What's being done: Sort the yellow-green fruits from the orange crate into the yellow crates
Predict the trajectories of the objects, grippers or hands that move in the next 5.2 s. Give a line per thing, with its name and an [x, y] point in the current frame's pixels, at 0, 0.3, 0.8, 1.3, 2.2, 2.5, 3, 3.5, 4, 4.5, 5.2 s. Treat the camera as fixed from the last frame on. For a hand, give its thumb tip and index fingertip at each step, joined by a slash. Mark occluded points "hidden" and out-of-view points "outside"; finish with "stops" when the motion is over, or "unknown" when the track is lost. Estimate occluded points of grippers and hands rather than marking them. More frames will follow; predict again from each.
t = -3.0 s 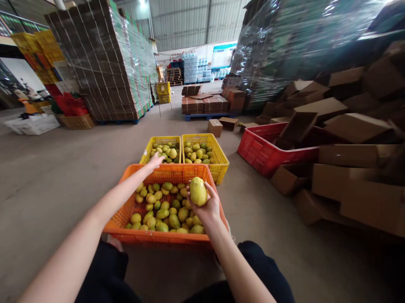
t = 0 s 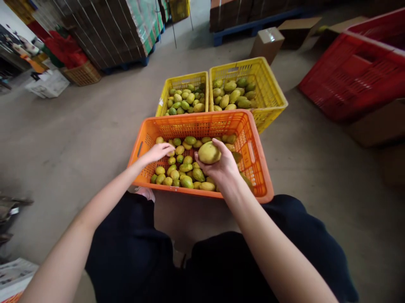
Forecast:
large pale yellow-green fruit: [209, 153] [225, 155] [236, 151] [222, 153] [187, 163] [177, 170] [178, 171] [179, 171] [178, 171] [188, 158] [190, 160]
small half-green, half-yellow fruit: hidden hidden hidden [174, 143] [155, 165] [153, 167] [154, 167] [155, 167] [155, 167] [159, 155] [156, 158]
left hand: [172, 148]/[174, 152] [176, 162]/[174, 160] [183, 164]/[185, 159] [175, 137]/[176, 141] [157, 148]/[158, 154] [156, 149]/[161, 160] [158, 150]/[163, 161] [159, 150]/[164, 162] [159, 150]/[163, 161] [155, 145]/[159, 148] [153, 145]/[156, 146]
right hand: [211, 139]/[213, 143] [227, 141]/[230, 143] [238, 137]/[238, 143] [222, 140]/[224, 143] [188, 142]/[177, 153] [177, 151]/[169, 160] [177, 153]/[169, 162] [177, 153]/[169, 162] [176, 153]/[169, 162] [187, 143]/[185, 148] [190, 144]/[185, 149]

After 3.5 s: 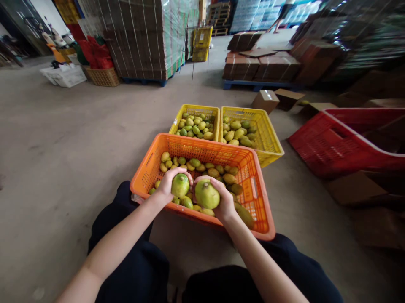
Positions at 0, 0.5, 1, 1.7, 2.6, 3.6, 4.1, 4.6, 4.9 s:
large pale yellow-green fruit: [207, 194] [207, 194] [211, 182] [210, 185] [207, 183] [215, 172] [214, 171] [216, 172] [214, 168]
small half-green, half-yellow fruit: [180, 184] [180, 184] [177, 172] [177, 174] [181, 171] [191, 169] [192, 170] [192, 169] [192, 165]
left hand: [187, 168]/[191, 181] [186, 169]/[190, 180] [176, 161]/[179, 165] [175, 161]/[180, 164] [175, 162]/[184, 161] [199, 182]/[187, 162] [198, 182]/[190, 161] [191, 173]/[187, 161] [187, 164]/[187, 161]
right hand: [209, 177]/[196, 182] [208, 177]/[196, 182] [213, 169]/[208, 173] [212, 170]/[207, 173] [210, 173]/[205, 172] [206, 183]/[219, 164] [205, 183]/[221, 165] [213, 186]/[222, 165] [220, 176]/[224, 165]

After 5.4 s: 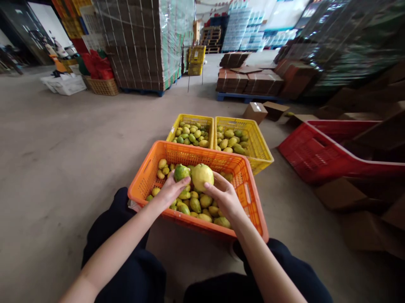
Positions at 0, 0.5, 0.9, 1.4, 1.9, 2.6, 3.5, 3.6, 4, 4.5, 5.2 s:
large pale yellow-green fruit: [202, 177] [206, 176] [206, 175] [202, 182] [206, 181] [204, 180] [210, 182] [212, 184] [212, 189] [256, 181] [237, 189]
small half-green, half-yellow fruit: [182, 174] [185, 172] [186, 168] [183, 174] [185, 172] [185, 172] [184, 178] [183, 178] [179, 180] [185, 265] hidden
left hand: [191, 177]/[185, 170] [184, 172]/[185, 169] [179, 166]/[178, 166] [192, 178]/[188, 169] [187, 175]/[185, 168] [187, 173]/[187, 169] [182, 167]/[190, 168] [179, 165]/[191, 171] [177, 169]/[181, 167] [204, 270]/[197, 267] [186, 198]/[184, 203]
right hand: [204, 182]/[204, 171] [213, 179]/[209, 173] [217, 178]/[212, 171] [207, 183]/[201, 177] [212, 185]/[206, 174] [213, 176]/[205, 175] [214, 175]/[210, 172] [218, 173]/[209, 173] [218, 173]/[209, 173] [268, 170]/[256, 164] [244, 177]/[238, 177]

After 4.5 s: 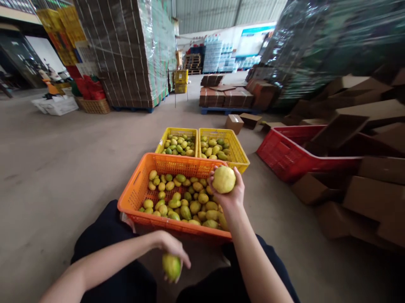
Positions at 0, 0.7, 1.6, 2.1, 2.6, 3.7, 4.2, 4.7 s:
large pale yellow-green fruit: [223, 179] [209, 187] [222, 138] stops
large bumpy green-yellow fruit: hidden hidden hidden hidden hidden [190, 191] [215, 187] [221, 191]
left hand: [188, 267]/[182, 265] [172, 203]/[171, 208] [153, 201]/[152, 197] [152, 207]/[151, 203] unknown
right hand: [231, 169]/[222, 165] [216, 177]/[211, 177] [220, 153]/[215, 152] [186, 195]/[188, 193] [175, 251]/[170, 238] [181, 197]/[186, 180] [213, 175]/[210, 177] [223, 178]/[215, 183]

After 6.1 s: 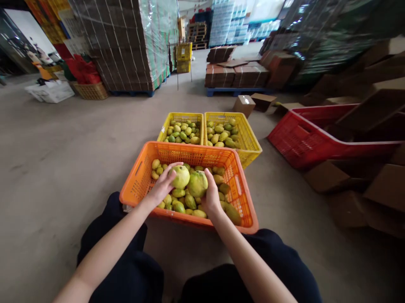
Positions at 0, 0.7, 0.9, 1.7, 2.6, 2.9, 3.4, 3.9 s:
large bumpy green-yellow fruit: [197, 183] [196, 184] [193, 186] [192, 190] [192, 189] [193, 191] [192, 191] [193, 187]
smooth round yellow-green fruit: [180, 177] [176, 181] [174, 182] [172, 182] [173, 180] [173, 183] [172, 181] [175, 178]
left hand: [178, 171]/[182, 166] [172, 167]/[183, 169] [169, 167]/[180, 171] [167, 164]/[180, 174] [172, 165]/[180, 172] [176, 166]/[181, 173] [169, 160]/[175, 177] [167, 164]/[176, 168]
right hand: [205, 169]/[194, 173] [205, 174]/[192, 172] [201, 174]/[188, 176] [200, 181]/[187, 179] [200, 178]/[188, 180] [202, 180]/[188, 181] [201, 180]/[188, 182] [201, 172]/[194, 173]

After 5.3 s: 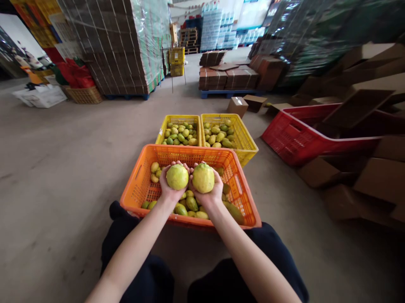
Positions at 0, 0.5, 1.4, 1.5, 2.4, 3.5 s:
large bumpy green-yellow fruit: [203, 178] [203, 179] [200, 177] [199, 175] [196, 174] [201, 177]
smooth round yellow-green fruit: [177, 177] [177, 178] [175, 175] [174, 174] [174, 172] [168, 172]
left hand: [172, 165]/[172, 164] [173, 165]/[172, 165] [169, 168]/[171, 162] [167, 168]/[170, 162] [167, 166]/[170, 164] [163, 167]/[167, 158]
right hand: [208, 168]/[204, 163] [208, 167]/[204, 164] [206, 165]/[201, 163] [205, 165]/[199, 162] [204, 168]/[196, 167] [207, 164]/[198, 166]

